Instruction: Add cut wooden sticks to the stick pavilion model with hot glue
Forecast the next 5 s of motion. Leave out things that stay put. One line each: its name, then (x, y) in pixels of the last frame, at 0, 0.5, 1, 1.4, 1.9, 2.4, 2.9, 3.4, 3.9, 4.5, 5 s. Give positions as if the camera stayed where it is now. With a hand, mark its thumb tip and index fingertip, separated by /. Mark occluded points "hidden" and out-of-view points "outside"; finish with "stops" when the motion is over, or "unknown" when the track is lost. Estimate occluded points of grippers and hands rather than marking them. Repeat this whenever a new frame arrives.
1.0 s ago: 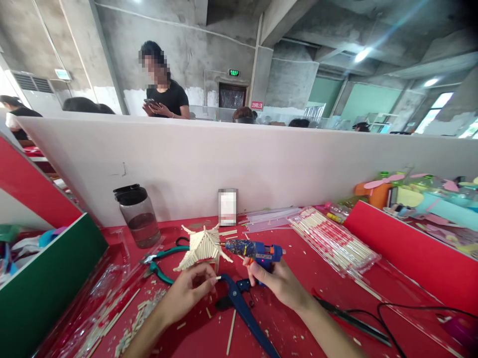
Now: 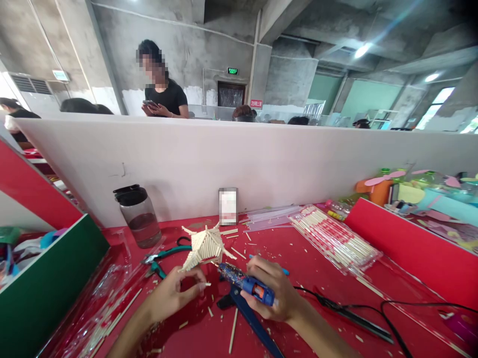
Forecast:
blue hot glue gun: (248, 284) (257, 281) (254, 278) (253, 276) (256, 275) (255, 274) (257, 277) (260, 271) (263, 267) (259, 269) (256, 270)
right hand: (244, 293)/(250, 289) (254, 284)/(262, 286) (249, 280)/(259, 286) (248, 280)/(258, 285) (252, 281)/(256, 280) (250, 277)/(259, 283) (253, 283)/(254, 278) (256, 278)/(256, 278) (259, 271)/(263, 278) (255, 275)/(256, 277) (251, 274)/(255, 280)

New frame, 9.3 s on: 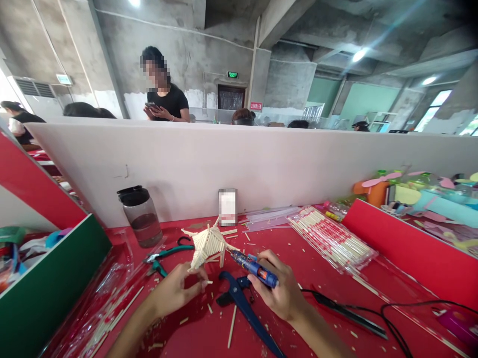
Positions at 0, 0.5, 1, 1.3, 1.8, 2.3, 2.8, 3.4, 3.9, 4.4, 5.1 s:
blue hot glue gun: (255, 268) (255, 266) (254, 271) (256, 267) (259, 267) (259, 262) (259, 263) (256, 264) (257, 264) (256, 264) (277, 275)
left hand: (209, 279)/(205, 287) (208, 278)/(205, 283) (208, 278)/(205, 283) (208, 279)/(205, 282) (208, 278)/(205, 282) (209, 279)/(205, 282) (208, 278)/(205, 282) (208, 278)/(206, 282) (209, 278)/(205, 283) (207, 279)/(206, 282) (207, 288)/(203, 297)
right hand: (252, 274)/(257, 277) (250, 270)/(253, 276) (250, 278)/(254, 282) (252, 273)/(254, 275) (254, 273)/(256, 276) (256, 268)/(259, 273) (255, 268)/(257, 271) (252, 268)/(256, 277) (253, 267)/(256, 275) (251, 268)/(255, 277) (290, 295)/(272, 301)

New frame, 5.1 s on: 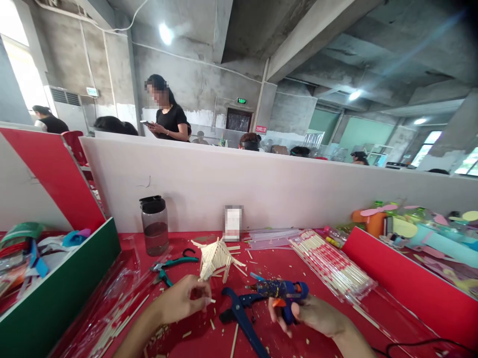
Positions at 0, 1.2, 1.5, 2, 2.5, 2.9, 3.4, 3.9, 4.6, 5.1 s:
blue hot glue gun: (282, 292) (276, 260) stops
short cut wooden stick piece: (213, 301) (239, 291) (240, 284) (234, 274) (233, 272) (233, 269) (232, 267) hidden hidden hidden
left hand: (215, 300)/(210, 309) (241, 290)/(233, 301) (244, 280)/(234, 294) (238, 273)/(231, 282) (236, 272)/(233, 285) (237, 270)/(233, 279) (236, 268)/(232, 283) (234, 273)/(230, 278) (232, 271)/(231, 283) (237, 274)/(234, 287)
right hand: (295, 311)/(277, 318) (280, 271)/(283, 270) (283, 272)/(286, 270) (250, 270)/(243, 251) (242, 272)/(239, 273) (241, 274)/(239, 275) (241, 274)/(240, 275) (241, 274)/(239, 274) (233, 266)/(232, 261) (233, 262)/(233, 265)

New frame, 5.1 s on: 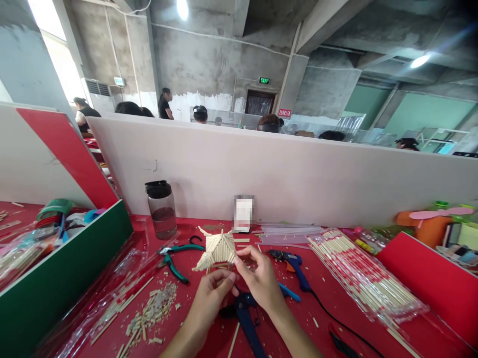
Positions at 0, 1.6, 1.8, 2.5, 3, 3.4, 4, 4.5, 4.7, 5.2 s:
right hand: (236, 257)/(236, 260) (235, 258)/(236, 262) (235, 258)/(237, 261) (236, 260)/(237, 256) (234, 259)/(241, 257) (235, 259)/(243, 260) (234, 259)/(245, 262) (235, 259)/(246, 262) (235, 259)/(245, 262) (237, 274)/(242, 265)

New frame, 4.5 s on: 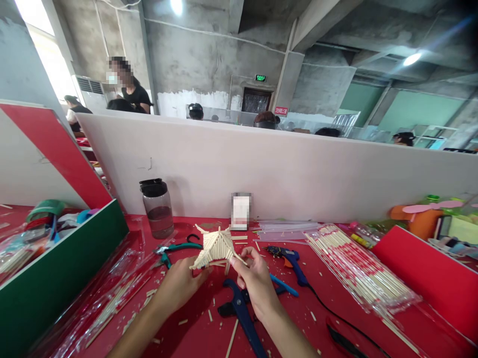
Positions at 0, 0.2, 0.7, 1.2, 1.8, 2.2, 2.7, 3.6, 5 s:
left hand: (209, 267)/(210, 270) (207, 268)/(209, 271) (207, 267)/(209, 272) (209, 265)/(211, 267) (210, 268)/(209, 274) (185, 263)/(190, 264) (175, 265)/(189, 263) (195, 263)/(196, 258) (175, 267)/(174, 277)
right hand: (232, 256)/(243, 259) (232, 256)/(242, 259) (234, 271)/(240, 262) (239, 275)/(239, 271) (242, 272)/(247, 279) (251, 282)/(247, 282) (251, 270)/(246, 268) (244, 269)/(246, 278) (248, 276)/(242, 274)

